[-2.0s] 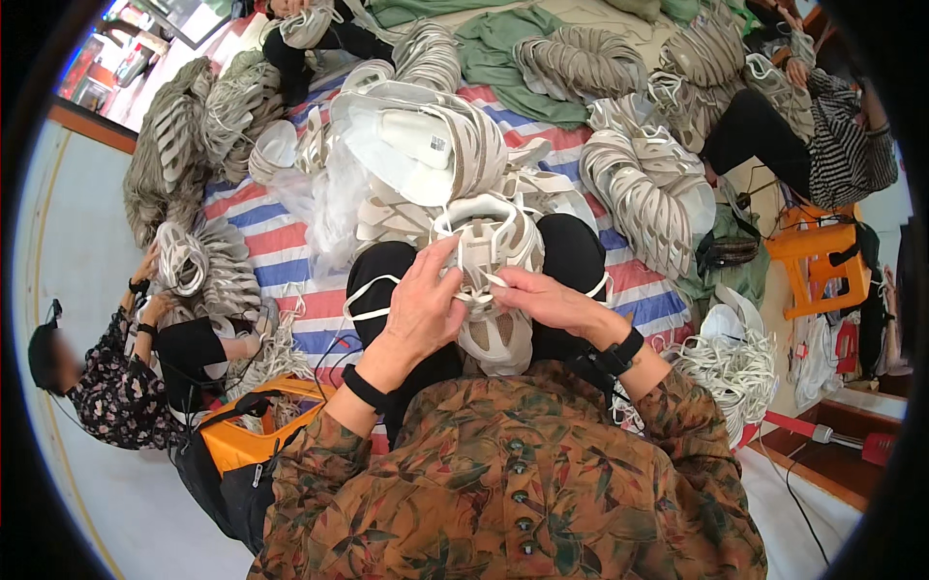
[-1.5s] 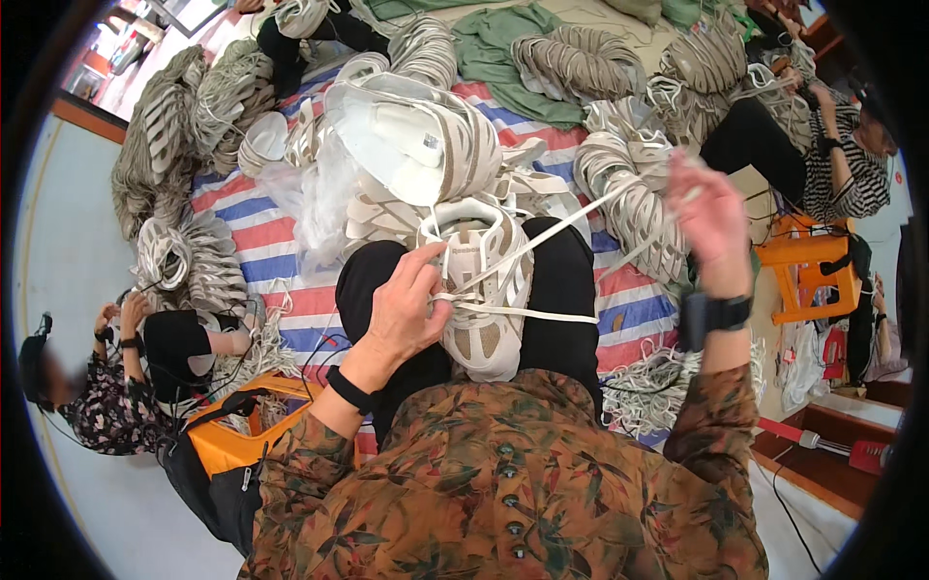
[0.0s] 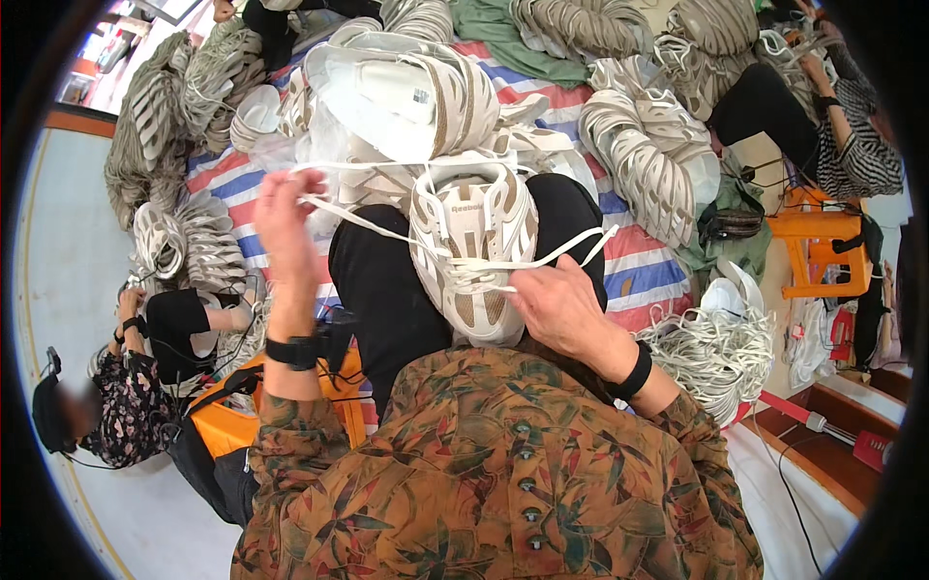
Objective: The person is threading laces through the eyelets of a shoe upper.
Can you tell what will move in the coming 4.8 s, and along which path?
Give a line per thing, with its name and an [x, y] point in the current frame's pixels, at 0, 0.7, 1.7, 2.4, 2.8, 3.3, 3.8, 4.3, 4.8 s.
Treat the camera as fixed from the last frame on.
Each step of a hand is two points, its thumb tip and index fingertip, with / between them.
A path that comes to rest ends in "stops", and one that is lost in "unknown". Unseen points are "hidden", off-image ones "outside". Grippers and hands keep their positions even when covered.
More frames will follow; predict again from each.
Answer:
white flat shoelace: [472, 267] [477, 275] [487, 277] [488, 276] [480, 282] [467, 273] [460, 265] [451, 263] [457, 254]
left hand: [298, 174]/[303, 172] [452, 269]/[451, 262] [463, 274]/[472, 259] [473, 268]/[472, 265] [465, 278]/[458, 276] [410, 246]/[409, 238] [424, 266]/[421, 251] [437, 131]/[435, 120] [449, 270]/[439, 260]
right hand: [514, 289]/[522, 285] [505, 274]/[504, 267] [495, 230]/[486, 217] [491, 231]/[484, 216] [486, 234]/[484, 225] [488, 233]/[480, 217] [479, 279]/[470, 258] [461, 264]/[468, 262] [466, 248]/[467, 261]

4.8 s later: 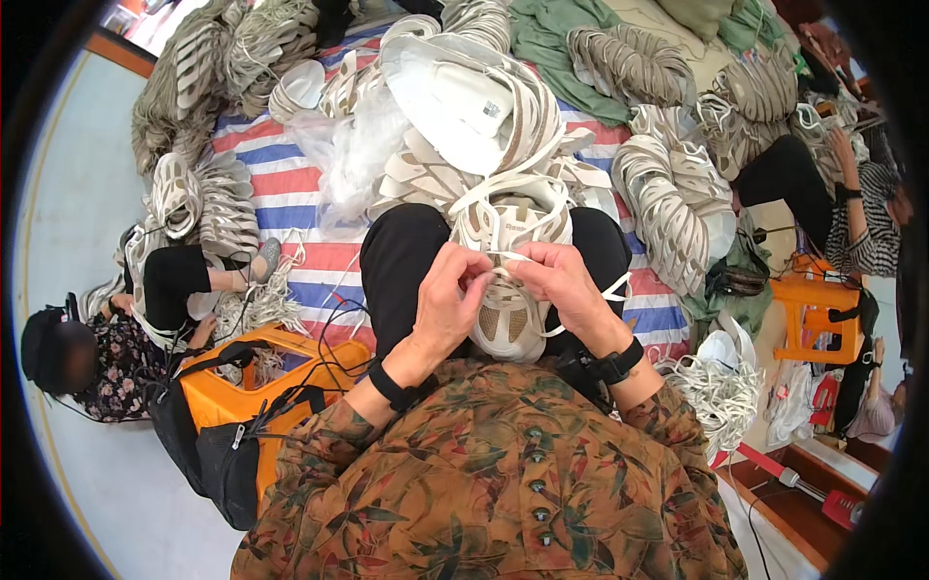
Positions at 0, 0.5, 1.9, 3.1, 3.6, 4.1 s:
white flat shoelace: [501, 265] [503, 276] [506, 274] [532, 289] [485, 284] [508, 284]
left hand: [487, 279]/[482, 268] [475, 293]/[476, 275] [494, 286]/[477, 262] [526, 275]/[528, 248] [307, 184]/[328, 206] [491, 242]/[473, 239]
right hand: [512, 262]/[511, 274] [517, 263]/[511, 276] [531, 242]/[537, 251] [581, 261]/[575, 264] [560, 276]/[560, 277] [555, 281]/[557, 285]

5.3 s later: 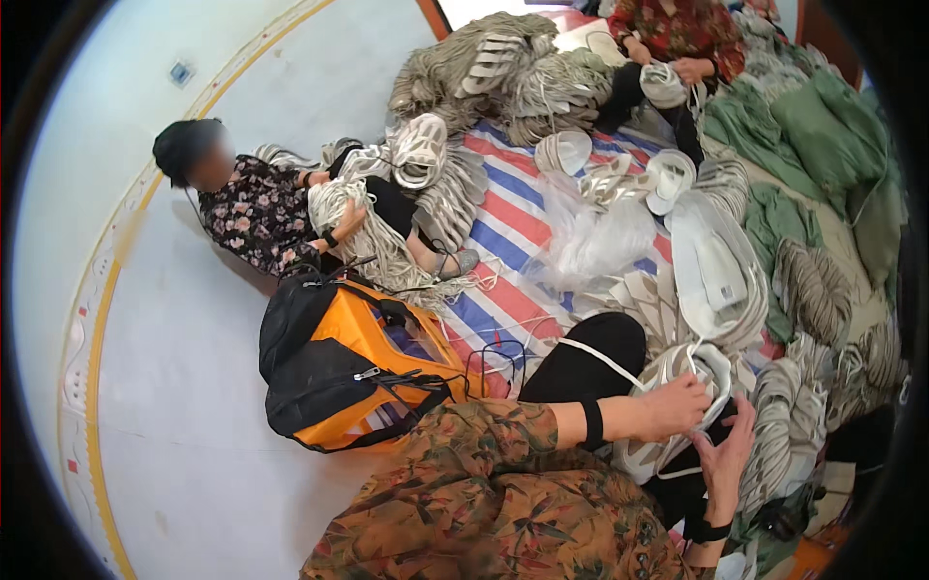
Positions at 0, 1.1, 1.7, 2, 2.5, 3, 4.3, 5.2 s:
white flat shoelace: [649, 396] [643, 399] [664, 421] stops
left hand: [674, 427]/[688, 417] [435, 75]/[427, 74] [642, 436]/[625, 418] [643, 436]/[625, 419] [648, 441]/[638, 421] [643, 436]/[629, 420] [686, 340]/[692, 329] [637, 461]/[628, 441]
right hand: [702, 436]/[730, 402] [699, 425]/[710, 407] [665, 473]/[674, 470] [696, 435]/[700, 429] [698, 457]/[697, 444] [697, 448]/[702, 445] [698, 444]/[704, 435] [683, 437]/[691, 436]

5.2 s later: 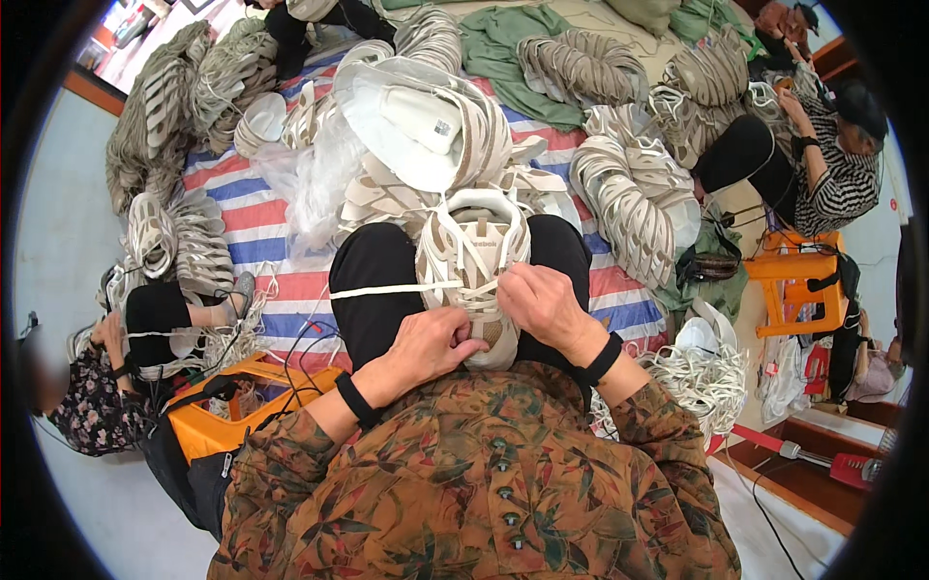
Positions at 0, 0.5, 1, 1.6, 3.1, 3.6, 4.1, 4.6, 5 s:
white flat shoelace: [473, 294] [479, 297] [480, 298] [479, 293] [498, 303] [472, 290] [476, 294] [476, 310] [482, 290]
right hand: [502, 295]/[507, 290] [525, 305]/[528, 297] [524, 299]/[512, 295] [518, 286]/[526, 289] [736, 212]/[704, 206] [741, 330]/[743, 324] [734, 338]/[737, 331] [693, 253]/[684, 238] [496, 259]/[492, 247]

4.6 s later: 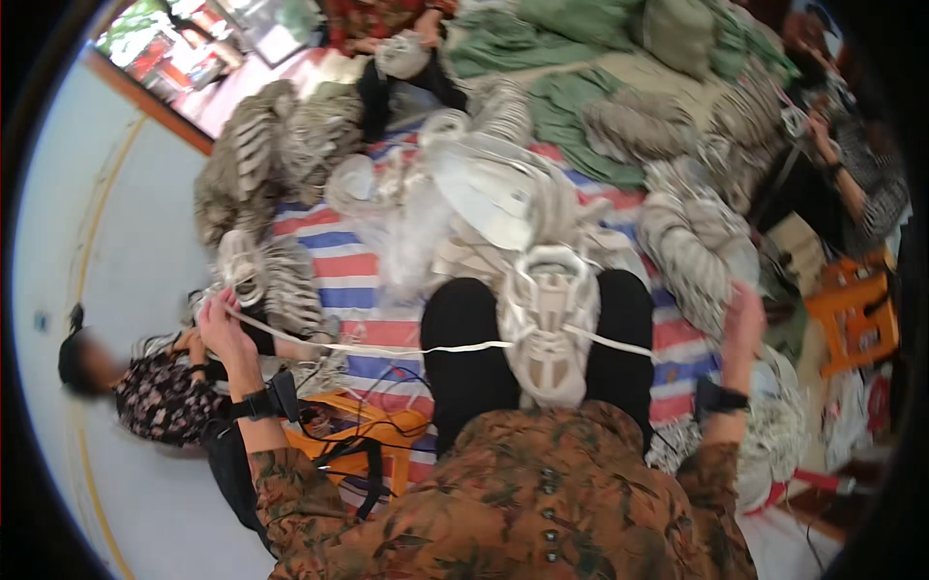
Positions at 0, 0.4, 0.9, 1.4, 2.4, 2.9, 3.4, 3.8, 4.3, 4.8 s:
white flat shoelace: [549, 345] [555, 330] [549, 335] [554, 332] [558, 349] [554, 324] [548, 333] [546, 334] [545, 335] [537, 335]
left hand: [214, 296]/[217, 292] [541, 325]/[549, 317] [525, 320]/[531, 311] [529, 275]/[526, 272] [560, 297]/[566, 296] [225, 270]/[225, 273] [270, 279]/[277, 273] [514, 328]/[517, 339] [515, 314]/[512, 311] [518, 323]/[509, 332]
right hand: [744, 292]/[736, 280] [566, 302]/[562, 293] [579, 294]/[575, 286] [588, 268]/[574, 268] [568, 297]/[510, 312] [838, 277]/[829, 280] [806, 338]/[801, 342] [570, 302]/[556, 300] [549, 301]/[545, 299] [544, 326]/[535, 314]

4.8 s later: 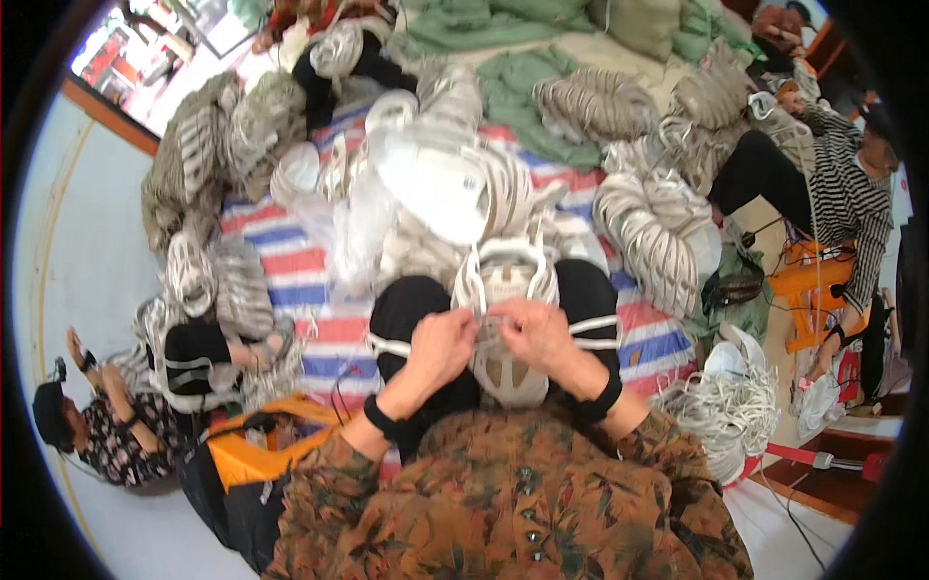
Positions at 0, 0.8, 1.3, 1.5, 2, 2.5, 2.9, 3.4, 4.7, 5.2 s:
white flat shoelace: [495, 333] [485, 330] [506, 340] [513, 328] [518, 322] [538, 318] [511, 324] [521, 331] [483, 320] [503, 323]
left hand: [474, 322]/[466, 331] [477, 325]/[469, 323] [472, 351]/[475, 335] [461, 328]/[462, 317] [483, 320]/[488, 307] [522, 320]/[520, 310] [301, 247]/[307, 273] [505, 313]/[508, 303] [93, 174]/[90, 184] [307, 212]/[301, 198]
right hand: [503, 325]/[492, 312] [486, 324]/[480, 311] [522, 338]/[518, 340] [642, 272]/[626, 274] [821, 277]/[817, 263] [624, 270]/[606, 275] [564, 301]/[555, 296] [543, 327]/[544, 327] [541, 313]/[540, 287] [537, 325]/[522, 318]

